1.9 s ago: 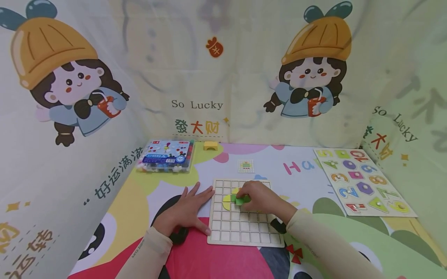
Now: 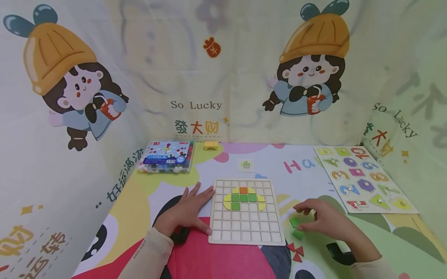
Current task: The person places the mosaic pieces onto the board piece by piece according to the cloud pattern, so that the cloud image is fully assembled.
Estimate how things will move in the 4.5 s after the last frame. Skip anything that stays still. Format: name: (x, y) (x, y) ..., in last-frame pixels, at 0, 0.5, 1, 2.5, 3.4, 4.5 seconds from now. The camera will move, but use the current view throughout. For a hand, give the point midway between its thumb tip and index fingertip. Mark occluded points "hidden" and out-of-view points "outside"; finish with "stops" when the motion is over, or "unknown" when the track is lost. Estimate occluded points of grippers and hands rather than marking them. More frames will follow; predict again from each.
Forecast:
green square tile: (295, 222) (295, 222) (295, 222) (300, 222) (258, 201) (245, 205)
right hand: (295, 222) (301, 229) (297, 225) (299, 227) (257, 205) (244, 211)

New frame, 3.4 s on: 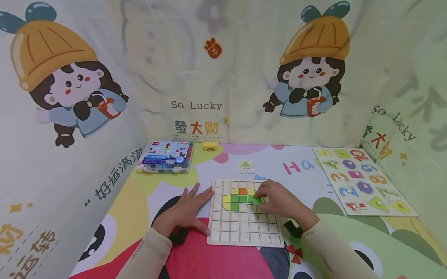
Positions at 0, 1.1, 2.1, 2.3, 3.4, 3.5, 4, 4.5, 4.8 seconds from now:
green square tile: (257, 201) (244, 206) stops
green square tile: (297, 235) (297, 235) (297, 235) (297, 235) (296, 235) (295, 235) (297, 223) (267, 206) (256, 205)
right hand: (257, 205) (243, 212) (286, 216) (295, 222) (296, 241) (295, 241) (297, 229) (268, 210) (256, 209)

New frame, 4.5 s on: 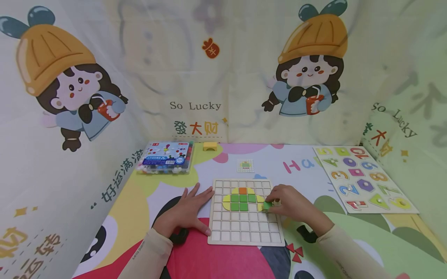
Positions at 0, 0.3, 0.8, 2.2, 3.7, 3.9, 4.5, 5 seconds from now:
green square tile: (267, 205) (256, 204) (252, 205) stops
red triangle tile: (299, 251) (299, 251) (299, 251) (299, 251) (300, 246) (293, 229) (239, 212) (235, 216)
right hand: (268, 209) (256, 209) (253, 211) (294, 230) (301, 252) (292, 236) (238, 219) (234, 224)

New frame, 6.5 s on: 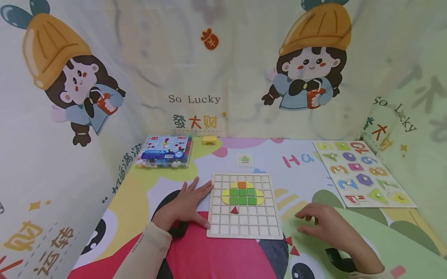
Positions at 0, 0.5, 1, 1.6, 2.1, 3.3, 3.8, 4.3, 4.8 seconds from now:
red triangle tile: (289, 241) (289, 241) (288, 239) (296, 227) (270, 202) (243, 209) stops
right hand: (296, 229) (289, 241) (289, 245) (295, 233) (271, 206) (241, 216) (243, 215) (278, 215) (302, 236)

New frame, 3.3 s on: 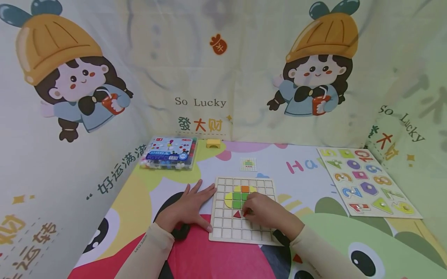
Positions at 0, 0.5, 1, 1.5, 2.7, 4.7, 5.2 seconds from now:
red triangle tile: (297, 259) (297, 259) (297, 259) (297, 259) (298, 258) (255, 214) (254, 215)
right hand: (244, 220) (246, 219) (282, 220) (305, 242) (299, 264) (255, 220) (254, 221)

